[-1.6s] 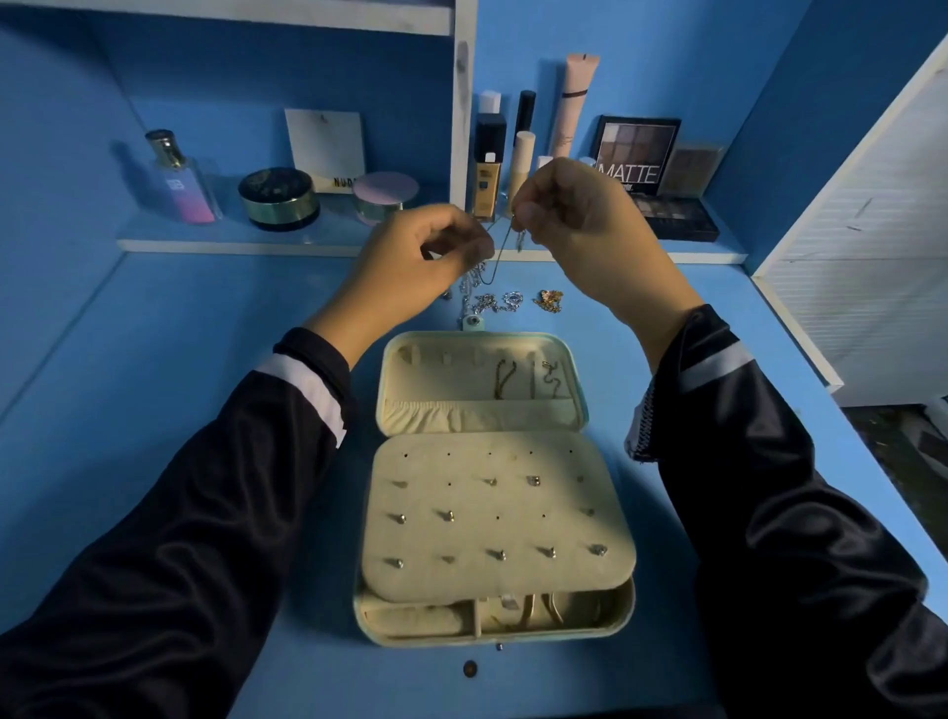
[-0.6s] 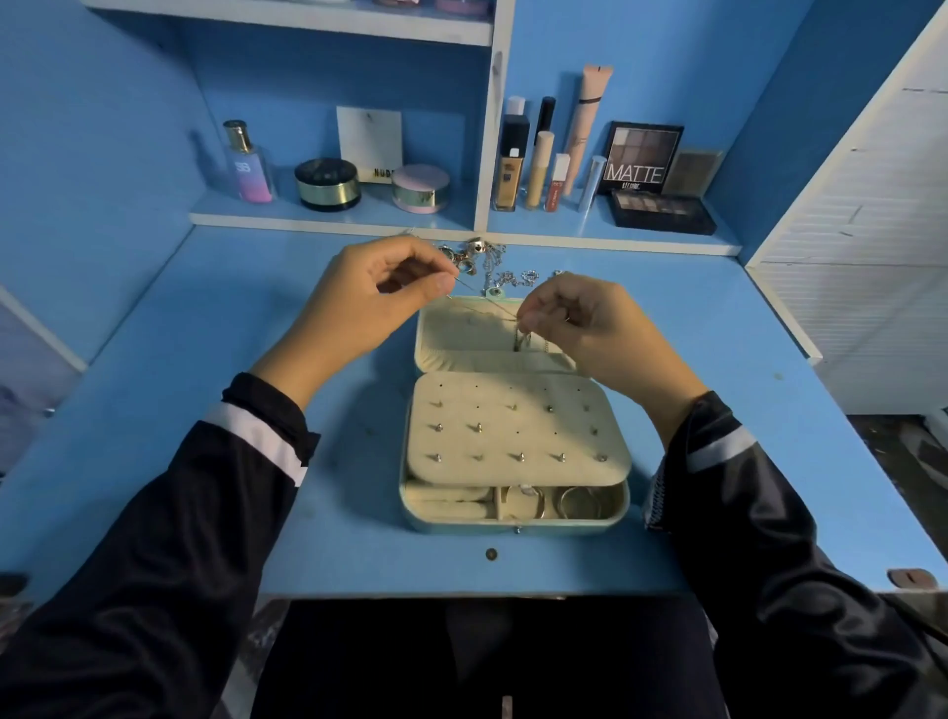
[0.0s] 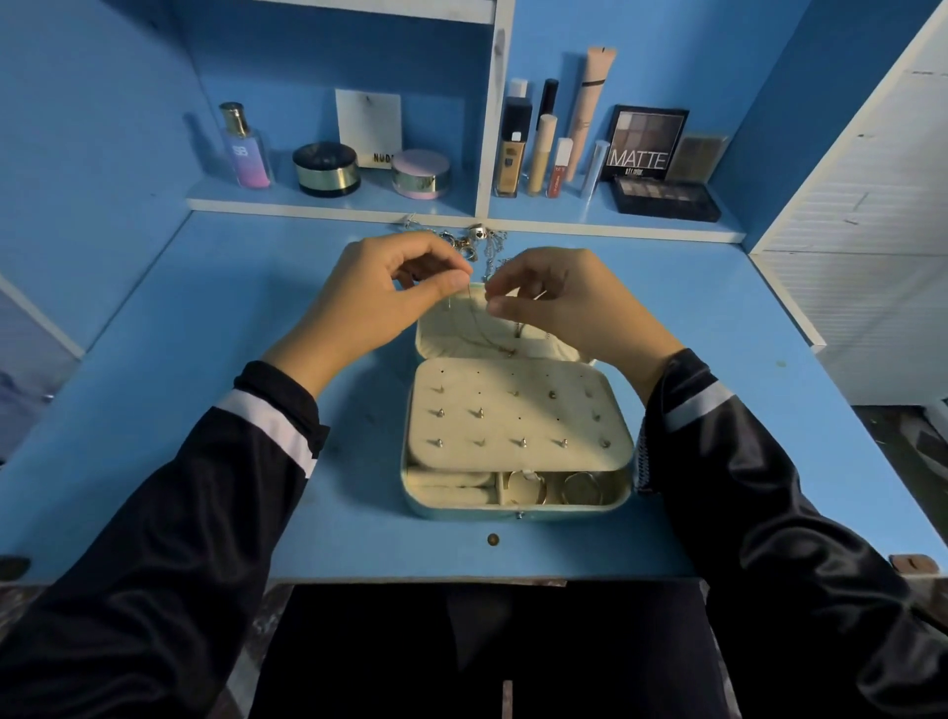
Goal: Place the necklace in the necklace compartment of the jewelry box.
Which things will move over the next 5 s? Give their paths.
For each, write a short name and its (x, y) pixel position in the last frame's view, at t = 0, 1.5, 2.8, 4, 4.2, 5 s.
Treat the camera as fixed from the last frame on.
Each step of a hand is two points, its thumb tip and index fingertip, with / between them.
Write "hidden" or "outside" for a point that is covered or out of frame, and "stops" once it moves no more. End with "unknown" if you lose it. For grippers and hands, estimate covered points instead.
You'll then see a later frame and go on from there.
left hand: (464, 276)/(469, 270) (455, 295)/(461, 286) (486, 291)/(488, 288) (473, 300)/(486, 291) (461, 299)/(476, 293) (478, 325)/(483, 320)
right hand: (487, 304)/(489, 292) (506, 290)/(507, 286) (531, 293)/(518, 295) (522, 312)/(514, 306) (516, 319)/(508, 314) (541, 316)/(532, 312)

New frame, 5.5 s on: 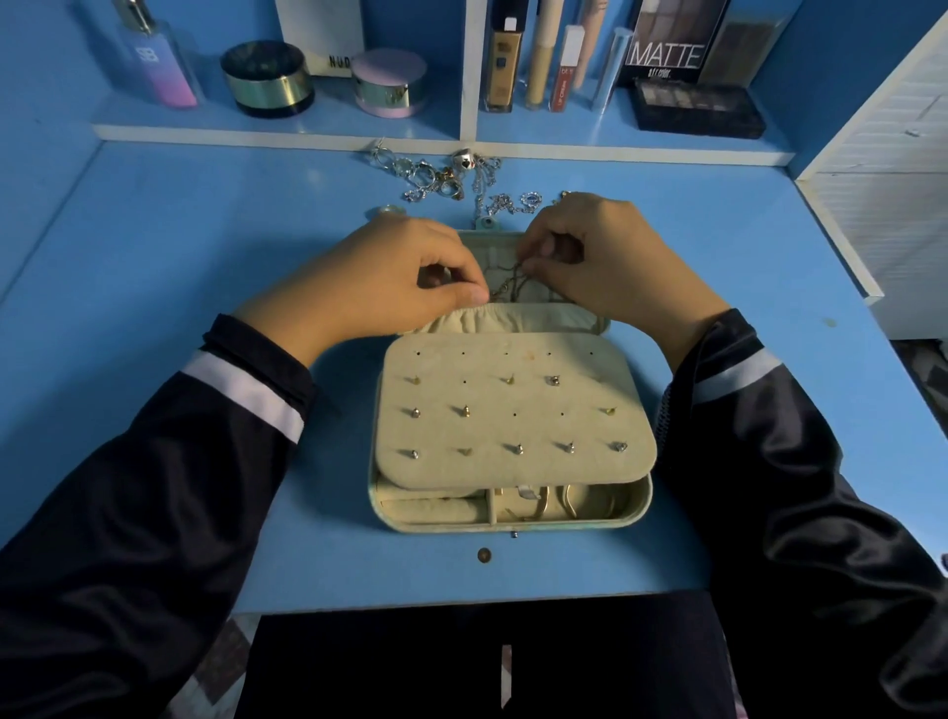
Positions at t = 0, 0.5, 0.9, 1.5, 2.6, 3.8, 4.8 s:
right hand: (532, 265)/(525, 257) (509, 266)/(508, 269) (523, 269)/(514, 266) (508, 274)/(510, 281) (535, 274)/(505, 283) (553, 265)/(523, 266) (530, 288)/(503, 291)

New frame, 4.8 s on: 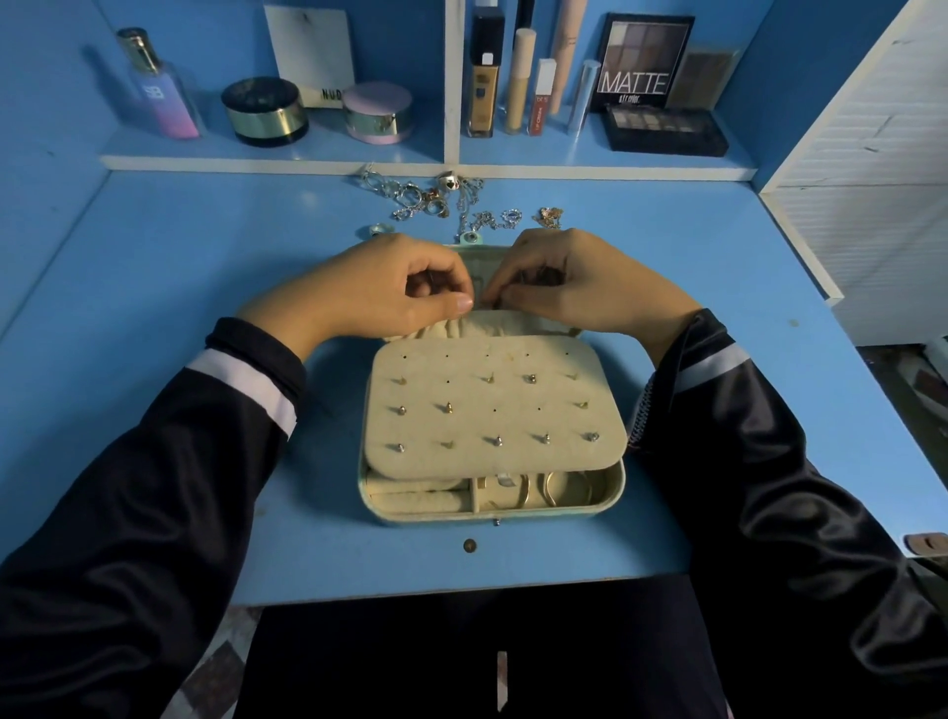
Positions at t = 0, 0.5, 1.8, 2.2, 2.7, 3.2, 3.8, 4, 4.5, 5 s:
silver necklace with round pendant: (496, 218) (496, 218) (489, 188) (492, 140) (488, 121) (467, 210) (426, 299) (444, 299) (448, 298) (454, 292)
left hand: (469, 304)/(467, 308) (465, 203)/(475, 200) (493, 192)/(497, 183) (496, 192)/(495, 193) (428, 192)/(432, 194) (366, 211)/(382, 204) (401, 210)/(418, 206) (414, 198)/(428, 190) (412, 201)/(428, 183) (411, 210)/(418, 217)
right hand: (510, 297)/(485, 300) (537, 210)/(520, 208) (500, 141)/(502, 135) (496, 74)/(502, 74) (554, 12)/(567, 5) (553, 141)/(559, 136) (470, 316)/(466, 311) (457, 279)/(456, 269) (424, 251)/(429, 244) (455, 239)/(459, 237)

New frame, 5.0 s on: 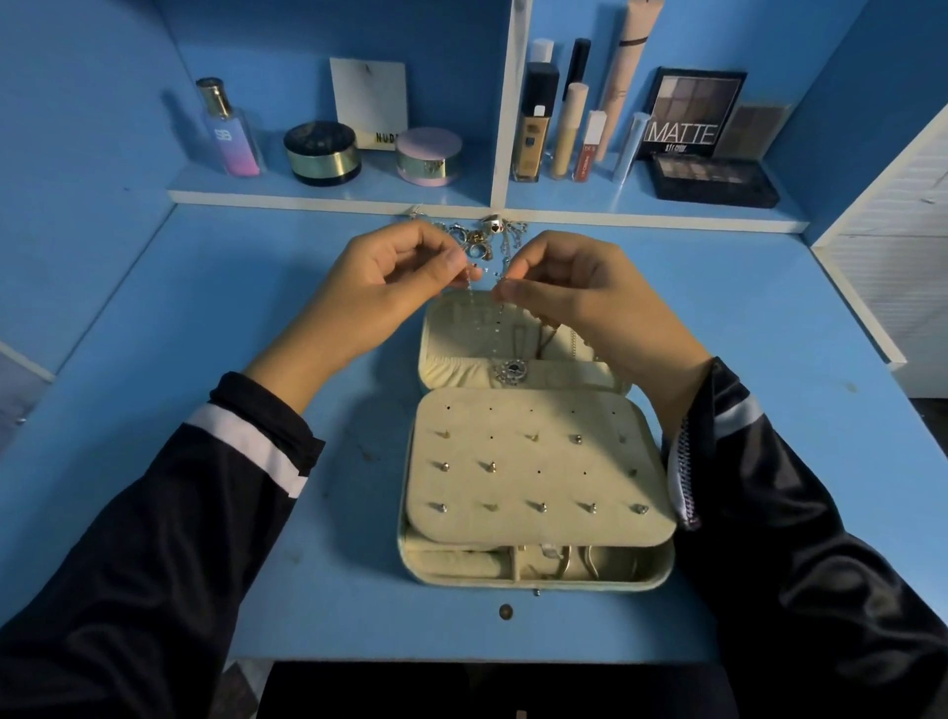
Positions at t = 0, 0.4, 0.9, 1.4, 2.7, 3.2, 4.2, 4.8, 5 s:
left hand: (462, 259)/(469, 267) (466, 272)/(473, 269) (463, 279)/(469, 266) (475, 263)/(477, 245) (450, 299)/(459, 294) (452, 295)/(461, 292) (461, 317)/(472, 312) (474, 326)/(486, 315) (466, 321)/(484, 312)
right hand: (504, 289)/(508, 286) (530, 278)/(536, 272) (546, 301)/(550, 295) (480, 294)/(488, 277) (534, 280)/(534, 280) (533, 283)/(532, 283) (527, 302)/(525, 300) (510, 306)/(504, 290) (508, 305)/(499, 286)

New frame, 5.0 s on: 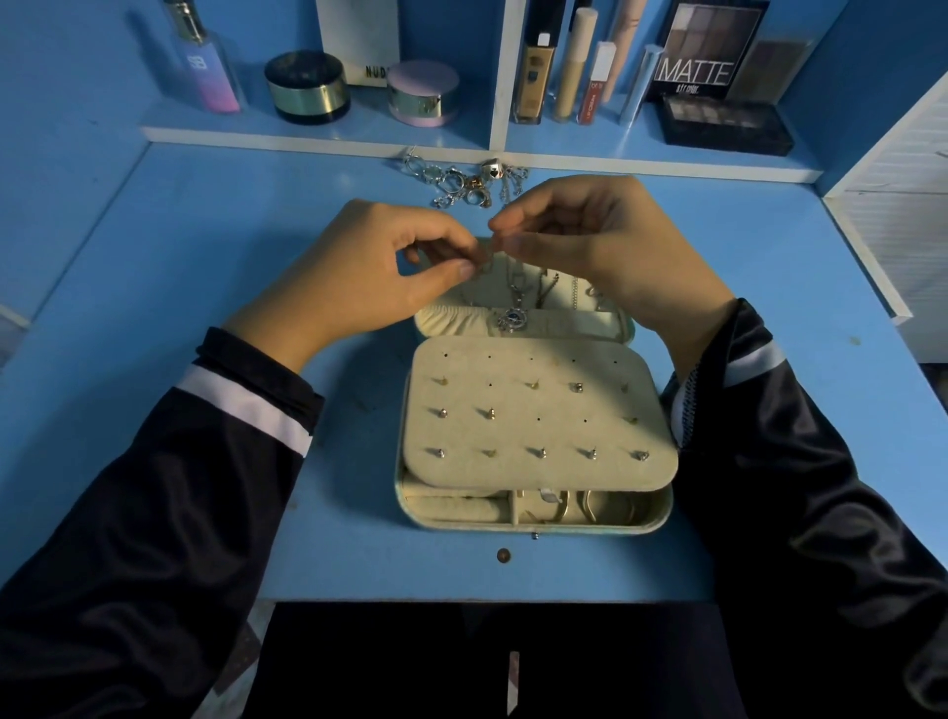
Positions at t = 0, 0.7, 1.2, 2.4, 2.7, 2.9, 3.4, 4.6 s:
silver necklace with round pendant: (505, 301) (501, 304) (503, 304) (514, 245) (506, 252) (499, 275) (482, 291) (487, 290)
left hand: (464, 268)/(483, 258) (465, 286)/(476, 271) (470, 288)/(480, 273) (514, 267)/(525, 253) (490, 272)/(491, 255) (476, 286)/(486, 269) (460, 276)/(468, 265) (467, 278)/(469, 285)
right hand: (509, 249)/(499, 229) (520, 307)/(513, 290) (512, 318)/(513, 307) (528, 215)/(536, 216) (528, 233)/(532, 233) (510, 264)/(514, 259) (498, 283)/(493, 282) (512, 293)/(500, 301)

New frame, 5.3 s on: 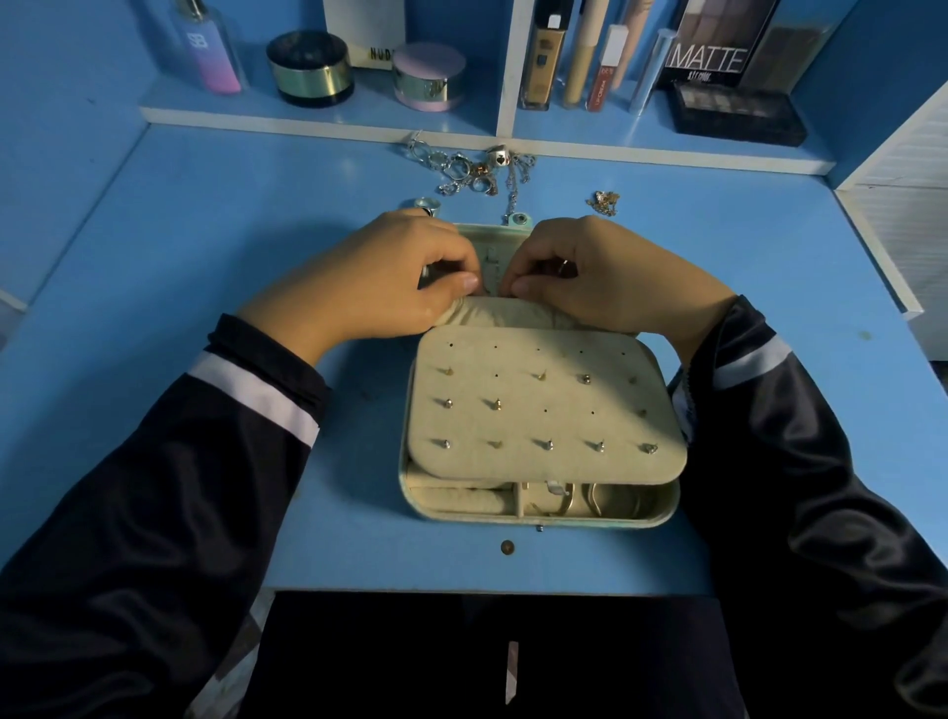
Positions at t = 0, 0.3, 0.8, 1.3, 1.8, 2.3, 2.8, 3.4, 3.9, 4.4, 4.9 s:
gold pendant necklace: (603, 202) (603, 202) (603, 202) (603, 202) (603, 202) (603, 202) (610, 204) (618, 199) (619, 191) (587, 189) (585, 188)
left hand: (474, 275)/(474, 288) (475, 277)/(473, 291) (489, 293)/(484, 292) (514, 226)/(519, 226) (578, 188)/(584, 184) (568, 200)/(582, 184) (571, 202)/(587, 192) (592, 182)/(596, 168) (608, 178)/(608, 173) (567, 156)/(562, 160) (560, 150)/(560, 155)
right hand: (516, 282)/(505, 290) (517, 285)/(504, 292) (511, 291)/(500, 296) (604, 202)/(584, 199) (615, 191)/(610, 174) (623, 201)/(602, 185) (625, 198)/(611, 193) (630, 169)/(621, 178) (624, 139)/(614, 148) (598, 205)/(609, 206) (616, 203)/(622, 205)

